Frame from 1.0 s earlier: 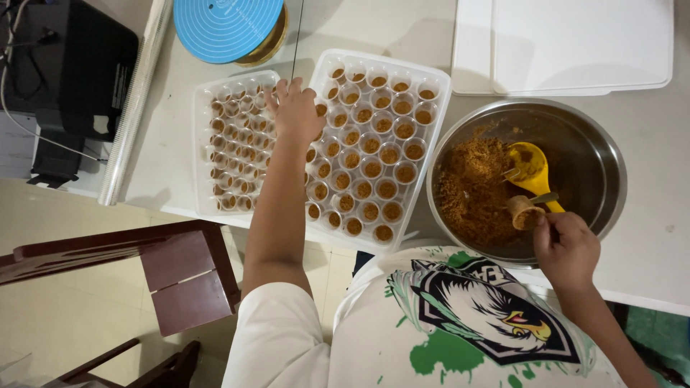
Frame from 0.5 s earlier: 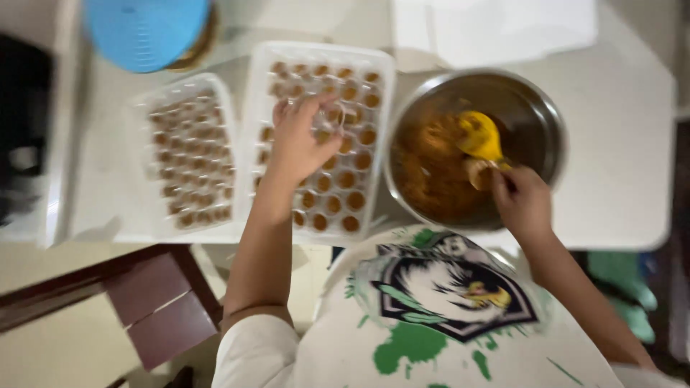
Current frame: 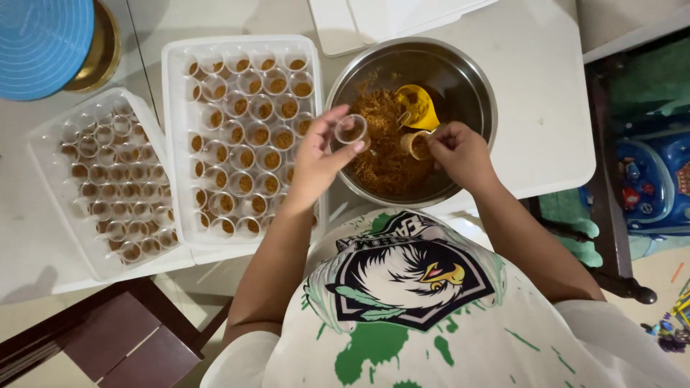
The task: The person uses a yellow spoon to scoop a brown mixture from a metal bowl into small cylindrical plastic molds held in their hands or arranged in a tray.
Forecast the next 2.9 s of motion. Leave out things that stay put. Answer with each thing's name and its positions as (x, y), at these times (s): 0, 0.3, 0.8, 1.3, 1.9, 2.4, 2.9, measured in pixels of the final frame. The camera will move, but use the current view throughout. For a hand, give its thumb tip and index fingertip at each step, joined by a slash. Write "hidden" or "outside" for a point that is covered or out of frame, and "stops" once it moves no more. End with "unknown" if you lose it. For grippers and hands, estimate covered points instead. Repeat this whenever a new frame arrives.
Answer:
small clear plastic cup: (349, 129) (376, 142) (394, 147) stops
small brown-coated measuring scoop with metal handle: (417, 144) (416, 121) (393, 122) (401, 121) (399, 123) (404, 122) (399, 124)
left hand: (361, 146)/(348, 110) (385, 159)/(377, 125) (404, 163)/(399, 133) (404, 164)/(396, 140) (405, 165)/(399, 137) (401, 163)/(394, 134) (404, 168)/(398, 139)
right hand: (429, 141)/(434, 142) (432, 123)/(440, 127) (410, 131)/(423, 133) (417, 131)/(427, 135) (414, 133)/(428, 136) (419, 131)/(433, 134) (414, 135)/(426, 137)

